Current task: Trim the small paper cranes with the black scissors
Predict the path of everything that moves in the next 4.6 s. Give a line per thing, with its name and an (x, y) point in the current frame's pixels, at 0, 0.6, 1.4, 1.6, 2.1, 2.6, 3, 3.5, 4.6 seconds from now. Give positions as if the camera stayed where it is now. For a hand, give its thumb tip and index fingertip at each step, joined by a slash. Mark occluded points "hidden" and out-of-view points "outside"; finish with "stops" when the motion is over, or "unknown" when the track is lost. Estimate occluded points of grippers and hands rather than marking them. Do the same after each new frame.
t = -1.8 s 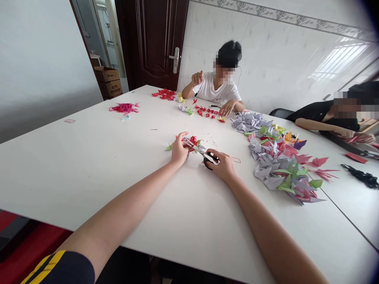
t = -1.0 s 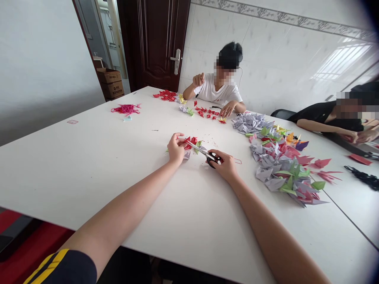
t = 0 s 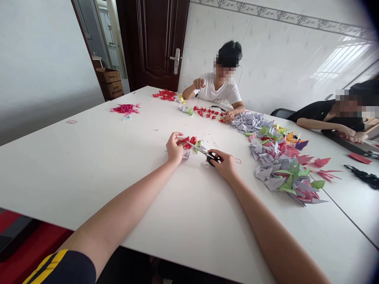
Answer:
black-handled scissors: (207, 155) (207, 155) (207, 155) (207, 155) (220, 148) (211, 153) (210, 155) (209, 155) (216, 147)
small red paper crane: (185, 143) (185, 143) (186, 142) (187, 142) (185, 142) (186, 143) (186, 144) (186, 144) (190, 149)
left hand: (183, 144)/(183, 137) (183, 145)/(183, 137) (184, 144)/(184, 137) (185, 144)/(184, 137) (184, 145)/(183, 137) (184, 144)/(184, 140) (185, 144)/(185, 140) (184, 144)/(185, 141) (194, 152)/(195, 151)
right hand: (210, 159)/(208, 152) (210, 159)/(207, 153) (212, 160)/(209, 153) (212, 159)/(209, 153) (221, 154)/(220, 148) (214, 158)/(212, 151) (213, 159)/(210, 153) (213, 159)/(209, 153) (217, 152)/(217, 146)

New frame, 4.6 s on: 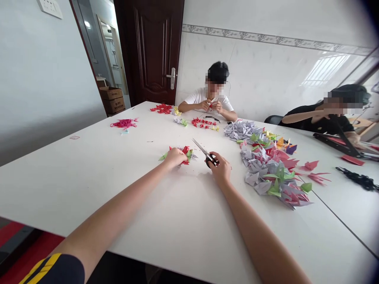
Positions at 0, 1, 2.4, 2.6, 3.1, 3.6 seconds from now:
black-handled scissors: (207, 155) (211, 154) (205, 159) (206, 160) (203, 177) (199, 177)
small red paper crane: (185, 159) (195, 131) stops
left hand: (187, 161)/(187, 160) (172, 151)/(172, 148) (183, 160)/(178, 156) (182, 162)/(185, 165) (187, 163)/(187, 162) (184, 162)/(185, 160)
right hand: (209, 160)/(209, 154) (210, 158)/(212, 154) (203, 163)/(205, 159) (206, 166)/(207, 161) (205, 183)/(204, 176) (202, 186)/(200, 176)

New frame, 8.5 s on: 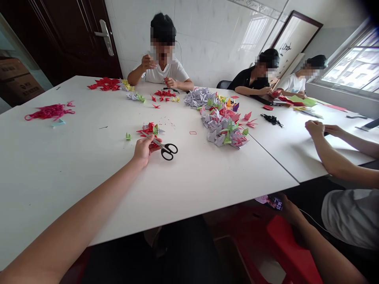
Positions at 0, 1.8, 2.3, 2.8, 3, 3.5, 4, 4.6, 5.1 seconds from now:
black-handled scissors: (165, 149) (164, 148) (164, 149) (164, 150) (160, 148) (159, 145) (161, 146) (161, 145) (164, 137)
left hand: (156, 133)/(157, 139) (154, 133)/(157, 140) (155, 133)/(156, 140) (154, 133)/(157, 141) (151, 132)/(155, 140) (147, 130)/(153, 139) (149, 132)/(155, 140) (151, 131)/(156, 142) (157, 141)/(159, 140)

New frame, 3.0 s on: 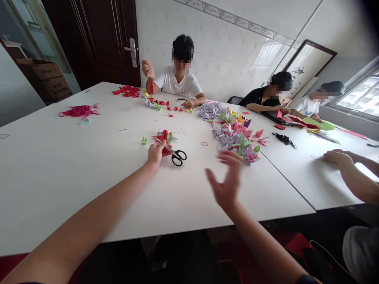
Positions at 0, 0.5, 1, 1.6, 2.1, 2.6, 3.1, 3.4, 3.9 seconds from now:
black-handled scissors: (175, 155) (173, 152) (175, 153) (175, 152) (178, 145) (178, 154) (186, 149) (185, 149) (189, 150)
left hand: (168, 139)/(170, 147) (165, 136)/(168, 145) (166, 138)/(170, 146) (169, 138)/(171, 148) (172, 147)/(174, 146) (175, 150)/(179, 152) (169, 148)/(172, 147) (169, 147)/(172, 148) (165, 146)/(169, 146)
right hand: (216, 168)/(227, 157) (174, 160)/(173, 157) (178, 158)/(175, 153) (179, 156)/(176, 151) (182, 152)/(180, 146) (183, 158)/(180, 150) (187, 154)/(187, 150) stops

